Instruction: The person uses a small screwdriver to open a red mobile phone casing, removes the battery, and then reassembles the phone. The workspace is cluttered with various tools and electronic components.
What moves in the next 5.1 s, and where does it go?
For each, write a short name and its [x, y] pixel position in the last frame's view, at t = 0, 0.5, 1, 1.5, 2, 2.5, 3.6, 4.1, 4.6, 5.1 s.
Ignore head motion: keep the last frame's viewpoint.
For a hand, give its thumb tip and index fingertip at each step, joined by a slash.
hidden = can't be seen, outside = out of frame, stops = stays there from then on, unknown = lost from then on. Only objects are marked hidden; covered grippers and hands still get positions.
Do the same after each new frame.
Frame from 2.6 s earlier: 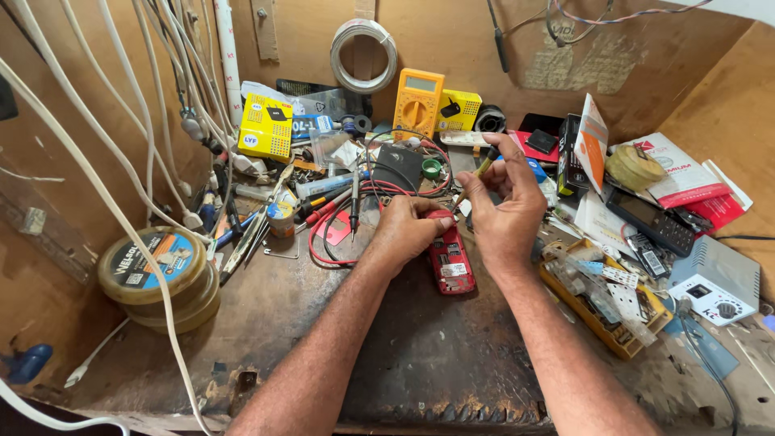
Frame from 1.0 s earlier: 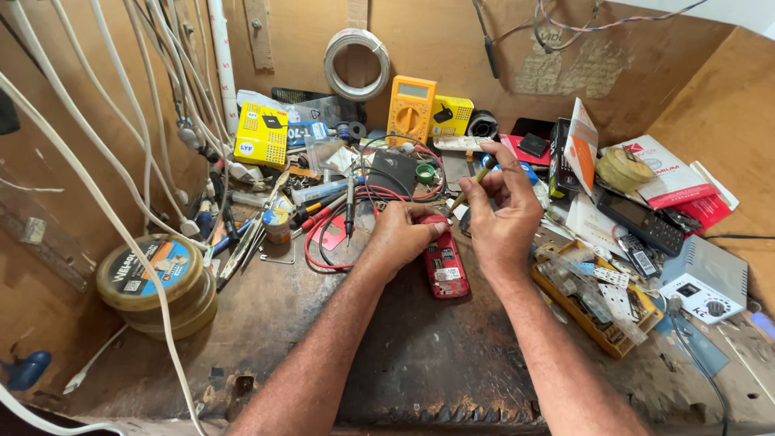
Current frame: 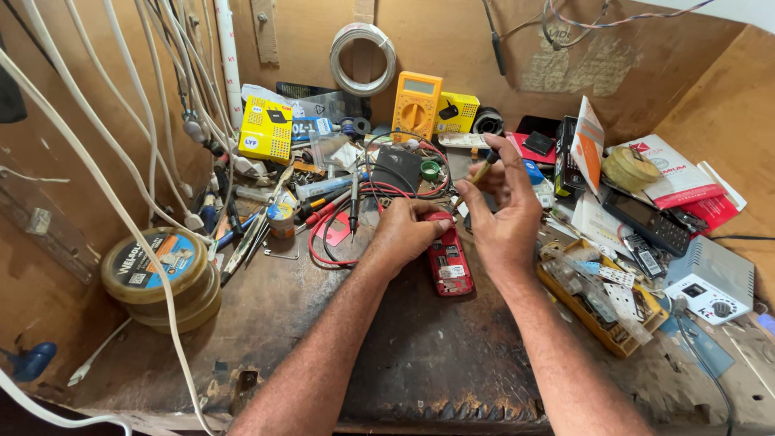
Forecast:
right hand: [459, 184]/[489, 139] [462, 184]/[491, 137] [474, 178]/[493, 137] [467, 181]/[492, 140] [464, 183]/[497, 139] stops

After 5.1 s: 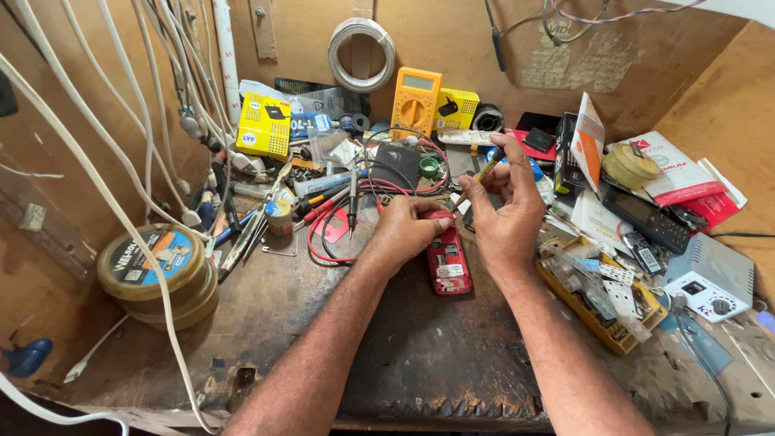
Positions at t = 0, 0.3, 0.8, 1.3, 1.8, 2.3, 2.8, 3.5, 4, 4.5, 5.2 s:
red mobile phone: [447, 254] [447, 255] [446, 255] [447, 248] [429, 172] [406, 185] [404, 191] [411, 193] [414, 195] stops
small yellow screwdriver with black cap: [478, 178] [479, 180] [478, 180] [508, 176] [503, 211] [500, 256] [445, 230] [447, 239] [445, 230] stops
left hand: [449, 222]/[448, 214] [448, 222]/[447, 215] [448, 223]/[447, 215] [446, 215]/[448, 207] [414, 179]/[410, 172] [383, 163]/[420, 158] [386, 169]/[416, 173] [396, 168]/[424, 175] [404, 169]/[428, 180] stops
right hand: [461, 180]/[495, 135] [470, 183]/[495, 135] [461, 183]/[492, 137] [507, 169]/[552, 131] [495, 209]/[512, 195] [494, 259]/[501, 253] [448, 229]/[439, 216] [438, 239]/[436, 228] [423, 230]/[422, 224] stops

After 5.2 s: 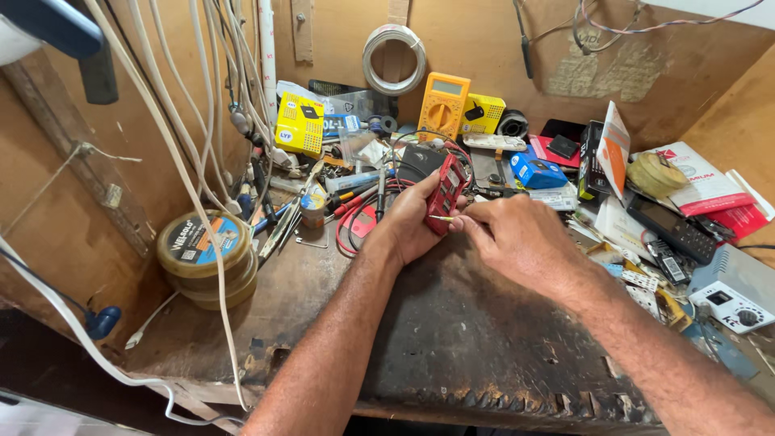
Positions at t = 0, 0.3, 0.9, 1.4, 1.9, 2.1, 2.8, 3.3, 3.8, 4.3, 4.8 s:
red mobile phone: [444, 196] [446, 196] [446, 194] [448, 194] [449, 194] [452, 193] [449, 194] [456, 200] [470, 196] [462, 176] [435, 202]
small yellow screwdriver with black cap: [475, 224] [474, 223] [474, 222] [478, 222] [478, 224] [480, 223] [478, 224] [528, 204] [548, 204] [536, 220] [518, 234]
left hand: [437, 168]/[460, 181] [440, 169]/[463, 175] [440, 167]/[463, 174] [441, 168]/[465, 177] [445, 167]/[466, 178] [445, 168]/[465, 179] [446, 167]/[467, 177] [465, 194]/[469, 186] [475, 213]/[468, 186] [433, 146]/[437, 168] [434, 173]/[441, 171]
right hand: [457, 223]/[459, 215] [463, 233]/[453, 219] [461, 222]/[464, 219] [458, 223]/[460, 219] [468, 231]/[457, 214] [453, 228]/[458, 216] [466, 230]/[456, 212] [515, 206]/[515, 191] [547, 203]/[541, 206] [536, 225]/[531, 227] [524, 238]/[518, 232]

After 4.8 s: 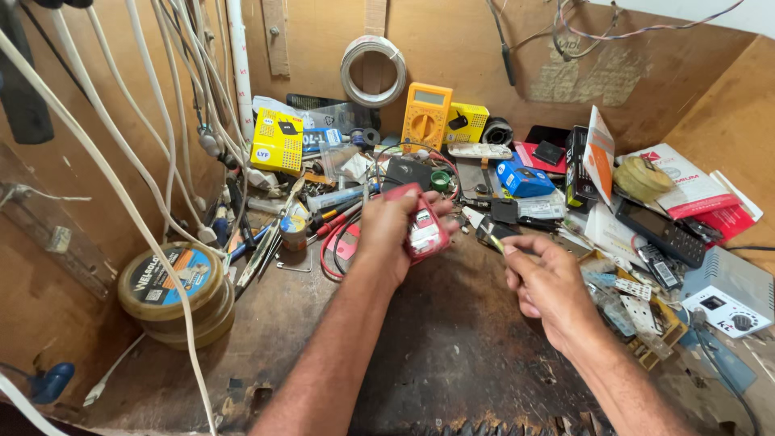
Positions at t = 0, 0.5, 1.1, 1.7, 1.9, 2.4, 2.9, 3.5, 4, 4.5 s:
red mobile phone: [418, 222] [427, 243] [422, 246] [423, 247] [423, 248] [422, 249] [423, 251] stops
small yellow screwdriver with black cap: [504, 251] [522, 207] [484, 178] [480, 182] [477, 183] [468, 189] [470, 191] stops
left hand: [415, 192]/[423, 189] [446, 214]/[448, 204] [434, 212]/[433, 197] [436, 212]/[436, 198] [437, 212]/[436, 199] [438, 214]/[439, 202] [438, 216]/[440, 204] stops
right hand: [510, 255]/[503, 249] [511, 215]/[507, 197] [475, 175]/[503, 153] [471, 182]/[507, 144] [468, 182]/[505, 143] [454, 194]/[487, 152] [455, 203]/[484, 157] [451, 196]/[482, 157] [453, 190]/[488, 151] [460, 192]/[491, 153]

